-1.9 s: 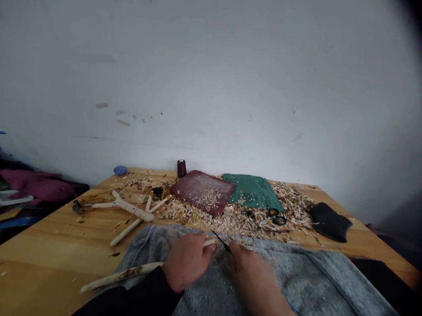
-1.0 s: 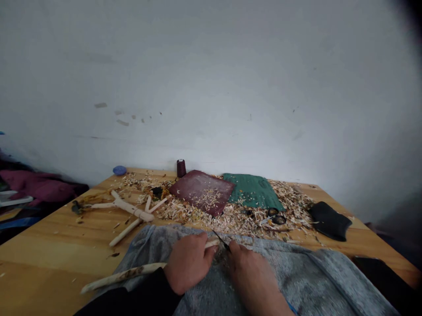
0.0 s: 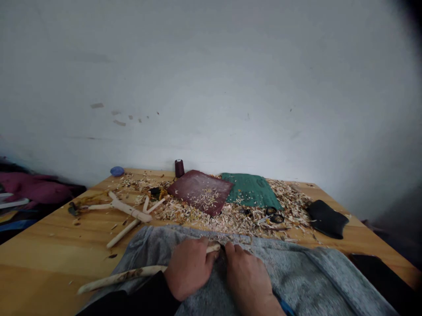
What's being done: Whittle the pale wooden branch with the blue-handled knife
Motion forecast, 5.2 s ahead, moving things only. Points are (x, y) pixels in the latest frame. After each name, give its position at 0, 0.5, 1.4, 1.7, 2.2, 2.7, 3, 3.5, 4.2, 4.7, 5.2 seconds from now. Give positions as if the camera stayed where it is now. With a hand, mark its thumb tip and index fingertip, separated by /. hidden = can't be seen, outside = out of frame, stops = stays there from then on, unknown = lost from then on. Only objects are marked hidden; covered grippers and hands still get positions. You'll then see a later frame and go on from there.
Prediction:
blue-handled knife: (223, 248) (223, 248) (221, 250) (220, 250) (220, 251) (221, 252) (221, 252) (220, 252) (219, 254) stops
left hand: (213, 251)/(208, 254) (206, 242)/(201, 247) (209, 246)/(204, 250) (212, 251)/(206, 255) (211, 251)/(204, 255) (208, 247)/(202, 252) (209, 246)/(203, 252) (209, 251)/(203, 255) (209, 253)/(202, 257) (210, 256)/(205, 259) (208, 254)/(202, 257)

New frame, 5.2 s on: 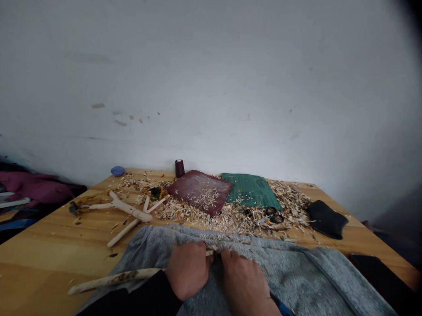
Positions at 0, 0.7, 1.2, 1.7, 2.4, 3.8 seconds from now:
pale wooden branch: (144, 274) (143, 276) (140, 273) (141, 267) (144, 257) (201, 224)
blue-handled knife: (218, 255) (217, 255) (218, 255) (216, 254) (220, 244) (240, 203)
right hand: (236, 263)/(225, 263) (235, 265)/(224, 264) (235, 264)/(224, 264) (235, 264)/(223, 262) (228, 250)/(224, 251) (237, 195)/(237, 206)

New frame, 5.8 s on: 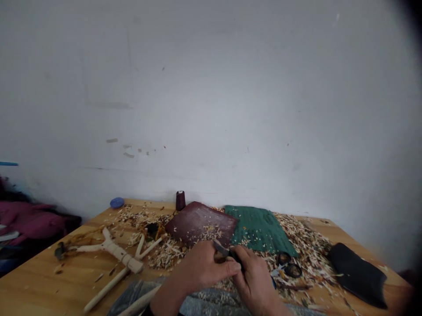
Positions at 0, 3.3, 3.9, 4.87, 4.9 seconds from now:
right hand: (230, 260)/(228, 261) (227, 261)/(228, 269) (231, 258)/(234, 267) (229, 265)/(229, 275) (229, 266)/(229, 277)

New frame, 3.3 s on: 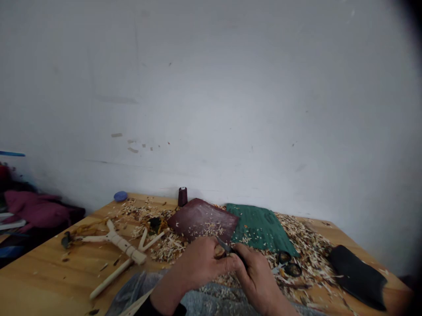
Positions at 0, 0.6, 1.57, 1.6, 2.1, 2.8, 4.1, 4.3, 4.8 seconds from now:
pale wooden branch: (148, 297) hidden (145, 297) (145, 296) (144, 296) (163, 282) (162, 282) (164, 278) (167, 275)
right hand: (230, 257)/(230, 264) (234, 254)/(236, 263) (232, 260)/(232, 270) (232, 261)/(232, 272) (233, 264)/(229, 271) (234, 251)/(238, 260) (231, 256)/(234, 265) (231, 255)/(236, 268) (233, 254)/(237, 268)

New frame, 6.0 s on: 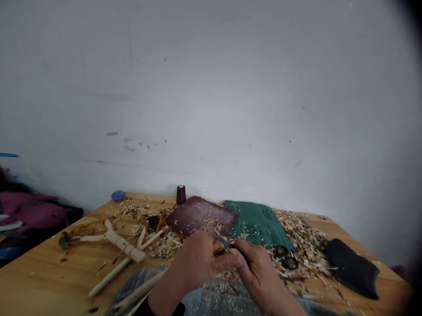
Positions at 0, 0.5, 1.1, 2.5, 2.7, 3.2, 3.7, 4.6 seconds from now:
pale wooden branch: (160, 276) (156, 280) (162, 273) (165, 271) (163, 269) (165, 268) (166, 267) (166, 264)

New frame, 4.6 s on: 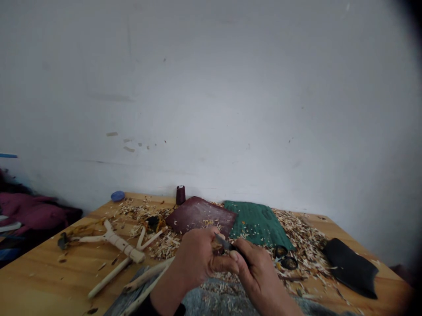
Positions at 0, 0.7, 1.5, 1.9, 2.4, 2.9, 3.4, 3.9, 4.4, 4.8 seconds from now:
pale wooden branch: (166, 264) (164, 267) (166, 267) (163, 266) (161, 279) (163, 278) (154, 289) (161, 279) (153, 287) (162, 281)
blue-handled knife: (233, 249) (232, 252) (241, 241) (240, 241) (234, 245) (235, 247) (238, 246) (239, 244) (235, 247) (235, 246)
left hand: (242, 262)/(217, 255) (238, 263)/(217, 259) (233, 256)/(222, 250) (223, 238)/(222, 242) (228, 242)/(226, 252) (235, 256)/(224, 253) (233, 252)/(224, 263) (239, 253)/(218, 247) (237, 254)/(224, 252) (241, 254)/(229, 252)
right hand: (231, 254)/(236, 267) (231, 259)/(228, 267) (237, 246)/(239, 256) (238, 246)/(238, 258) (232, 251)/(227, 256) (232, 252)/(229, 254) (232, 251)/(237, 254) (234, 246)/(238, 256) (230, 250)/(233, 260) (230, 250)/(232, 259)

